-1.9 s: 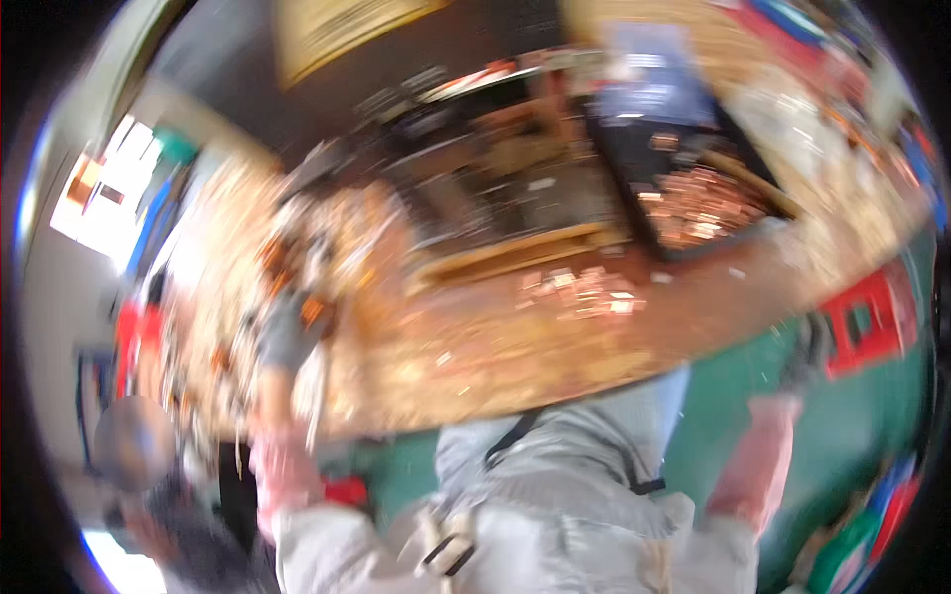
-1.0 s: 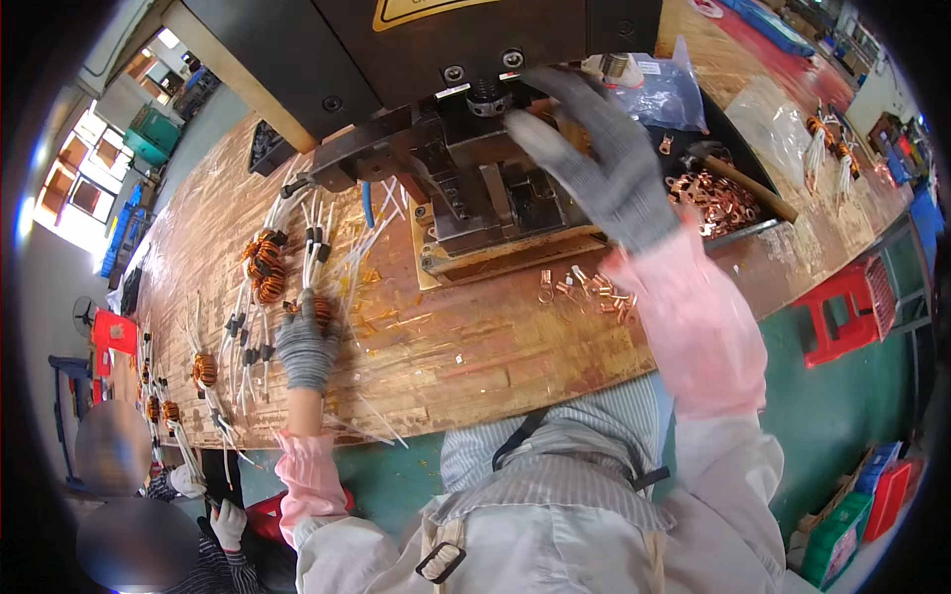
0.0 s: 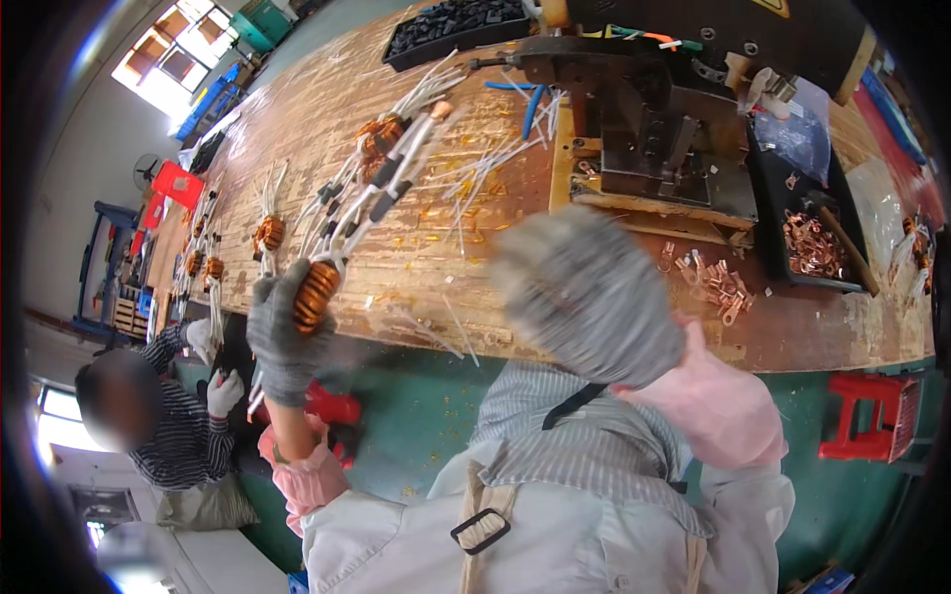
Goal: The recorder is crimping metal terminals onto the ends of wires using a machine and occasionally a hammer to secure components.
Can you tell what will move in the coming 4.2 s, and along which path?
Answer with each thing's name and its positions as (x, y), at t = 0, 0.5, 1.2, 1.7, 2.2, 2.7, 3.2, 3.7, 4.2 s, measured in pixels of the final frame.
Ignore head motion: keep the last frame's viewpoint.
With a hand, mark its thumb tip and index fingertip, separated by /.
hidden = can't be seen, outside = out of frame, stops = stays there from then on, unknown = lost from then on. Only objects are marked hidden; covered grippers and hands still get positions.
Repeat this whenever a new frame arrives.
copper toroidal coil with white leads: (314, 296) (288, 275) (477, 247) (503, 257) (510, 254) (509, 254) (498, 249) (482, 257) (488, 241)
left hand: (317, 305)/(306, 260) (286, 286)/(258, 246) (463, 279)/(443, 237) (541, 289)/(559, 249) (548, 290)/(560, 249) (547, 290)/(558, 248) (533, 286)/(540, 243) (524, 278)/(525, 244) (580, 262)/(572, 251)
right hand: (537, 304)/(511, 263) (469, 355)/(459, 296) (561, 276)/(544, 311) (644, 262)/(618, 269) (624, 308)/(620, 296) (619, 324)/(634, 302) (639, 309)/(653, 297) (622, 263)/(631, 248) (643, 249)/(651, 229)

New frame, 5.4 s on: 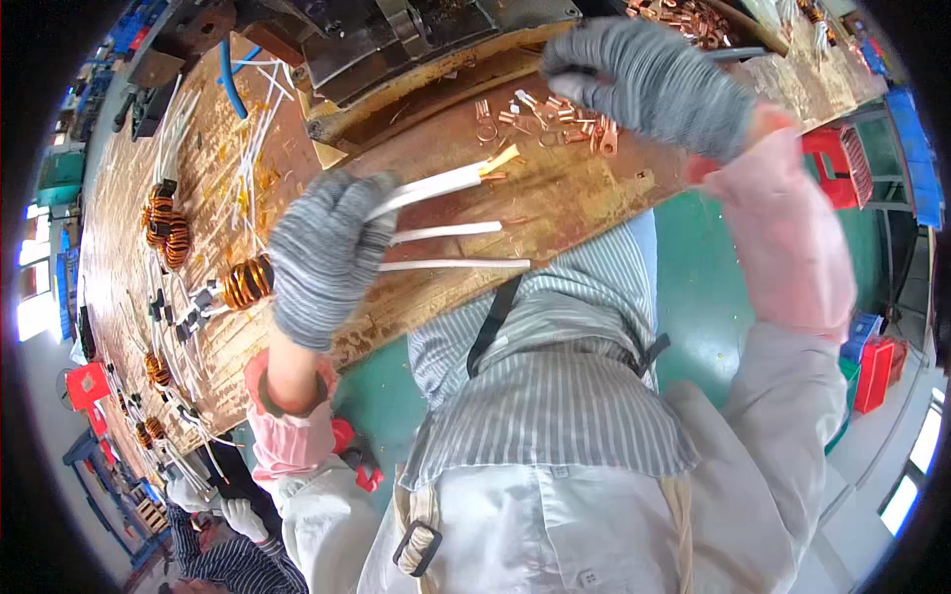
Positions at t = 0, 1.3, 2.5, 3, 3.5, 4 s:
left hand: (382, 211)/(388, 176) (457, 230)/(460, 196) (484, 187)/(490, 172) (487, 189)/(490, 173) (498, 198)/(499, 195) (493, 202)/(502, 199)
right hand: (555, 85)/(550, 60) (488, 219)/(503, 204) (536, 200)/(540, 172) (529, 200)/(533, 165) (525, 208)/(533, 168) (520, 225)/(513, 194)

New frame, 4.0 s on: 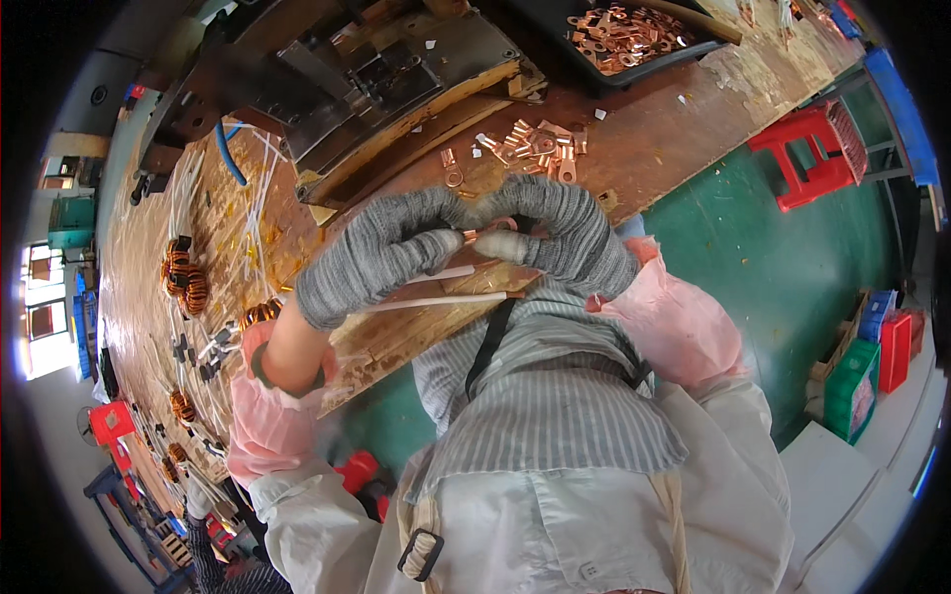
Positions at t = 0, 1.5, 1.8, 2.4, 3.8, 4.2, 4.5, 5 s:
copper toroidal coil with white leads: (263, 318) (263, 321) (199, 335) (190, 303) (209, 325) (208, 320) (195, 317) (188, 292)
copper ring terminal: (490, 229) (473, 202) (411, 134) (365, 106) (380, 150) (383, 147) (369, 138) (361, 115)
left hand: (453, 237)/(466, 233) (292, 326)/(260, 302) (229, 354)/(193, 323) (211, 327)/(182, 303) (222, 353)/(199, 318) (221, 344)/(200, 310) (214, 339)/(193, 309) (205, 320)/(185, 291)
right hand: (483, 254)/(474, 227) (491, 194)/(487, 184) (436, 125)/(432, 116) (385, 83)/(374, 85) (396, 132)/(382, 133) (403, 129)/(387, 127) (393, 111)/(379, 114) (387, 87)/(373, 91)

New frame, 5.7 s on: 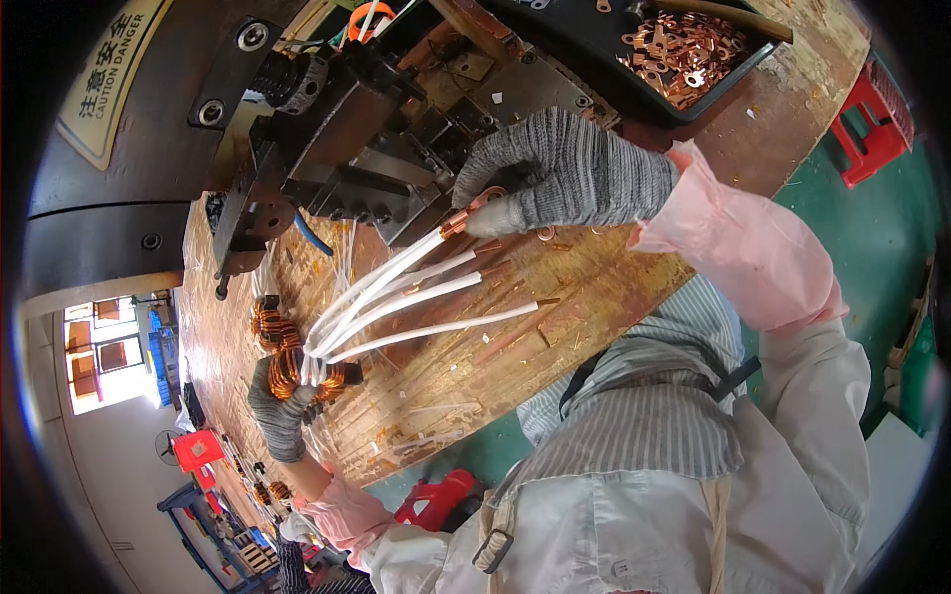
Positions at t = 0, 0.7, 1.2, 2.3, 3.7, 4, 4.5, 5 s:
copper toroidal coil with white leads: (300, 374) (288, 376) (286, 363) (286, 348) (274, 355) (275, 355) (298, 403) (332, 379)
copper ring terminal: (467, 215) (450, 209) (450, 186) (440, 157) (428, 164) (434, 157) hidden hidden
left hand: (312, 386)/(285, 352) (312, 388)/(273, 359) (306, 372)/(269, 348) (303, 363)/(268, 340) (294, 362)/(261, 342) (298, 364)/(263, 342) (321, 402)/(279, 376) (334, 374)/(314, 347)
right hand: (485, 229)/(465, 205) (465, 193)/(465, 188) (469, 157)/(453, 157) (444, 136)/(440, 134) (536, 84)/(526, 87) (573, 102)/(558, 98) (504, 288)/(519, 258) (530, 252)/(547, 230)

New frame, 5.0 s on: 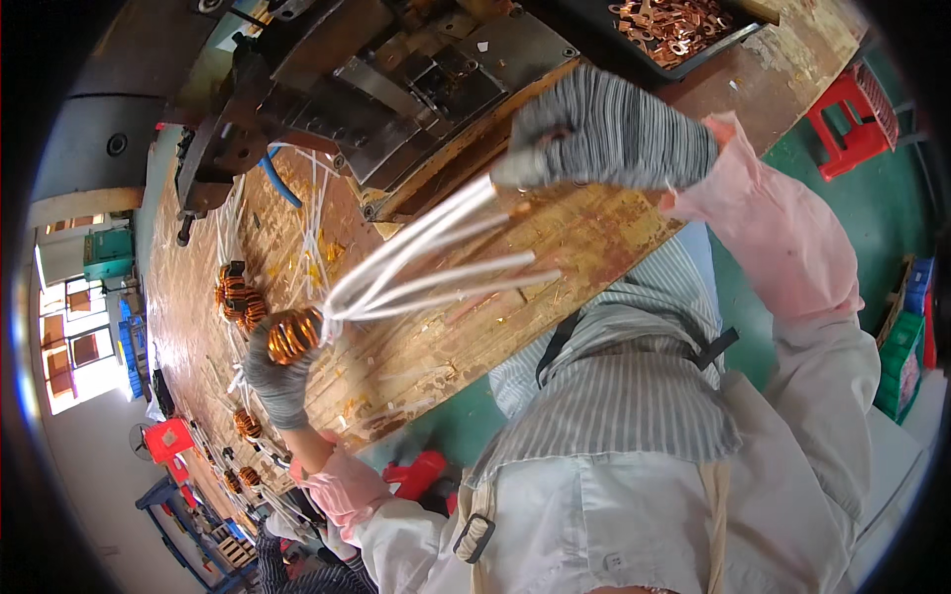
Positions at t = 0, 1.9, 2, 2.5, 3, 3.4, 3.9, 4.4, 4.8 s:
copper toroidal coil with white leads: (294, 336) (289, 334) (282, 336) (249, 338) (239, 328) (240, 299) (230, 331) (236, 353) (297, 368)
copper ring terminal: hidden (456, 127) (452, 129) (431, 128) (418, 119) (421, 94) (398, 116) (439, 171) (460, 198)
left hand: (298, 339)/(278, 313) (301, 353)/(267, 326) (295, 354)/(259, 329) (264, 357)/(226, 334) (249, 349)/(217, 324) unknown
right hand: (511, 184)/(528, 169) (483, 106)/(469, 99) (479, 116)/(469, 105) (458, 102)/(441, 101) (444, 92)/(432, 88) (430, 72)/(424, 71) (493, 41)/(485, 37) (537, 65)/(520, 66) (517, 251)/(531, 240)

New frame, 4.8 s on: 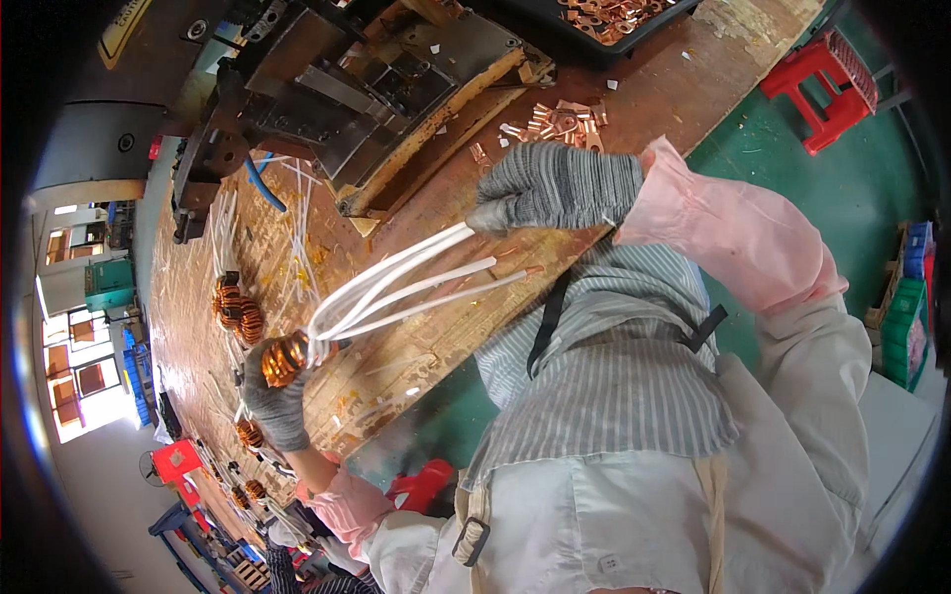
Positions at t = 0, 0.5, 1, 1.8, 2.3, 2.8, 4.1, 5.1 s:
copper toroidal coil with white leads: (285, 358) (306, 346) (312, 329) (317, 317) (313, 322) (304, 336) (334, 300) (328, 304)
copper ring terminal: (432, 191) (469, 236) (466, 225) (456, 221) (446, 222) (454, 213) (474, 47) (472, 40)
wooden-handled hammer: hidden hidden hidden hidden hidden hidden outside (539, 1)
left hand: (307, 364)/(270, 342) (322, 351)/(293, 329) (441, 264)/(420, 229) (426, 251)/(424, 236) (419, 248)/(421, 242) (325, 356)/(288, 316) (342, 310)/(293, 287) (340, 322)/(279, 291)
right hand: (479, 227)/(496, 219) (486, 219)/(494, 249) (484, 204)/(463, 209) (482, 198)/(474, 215) (471, 199)/(463, 205) (474, 197)/(479, 208) (521, 12)/outside (592, 14)/outside

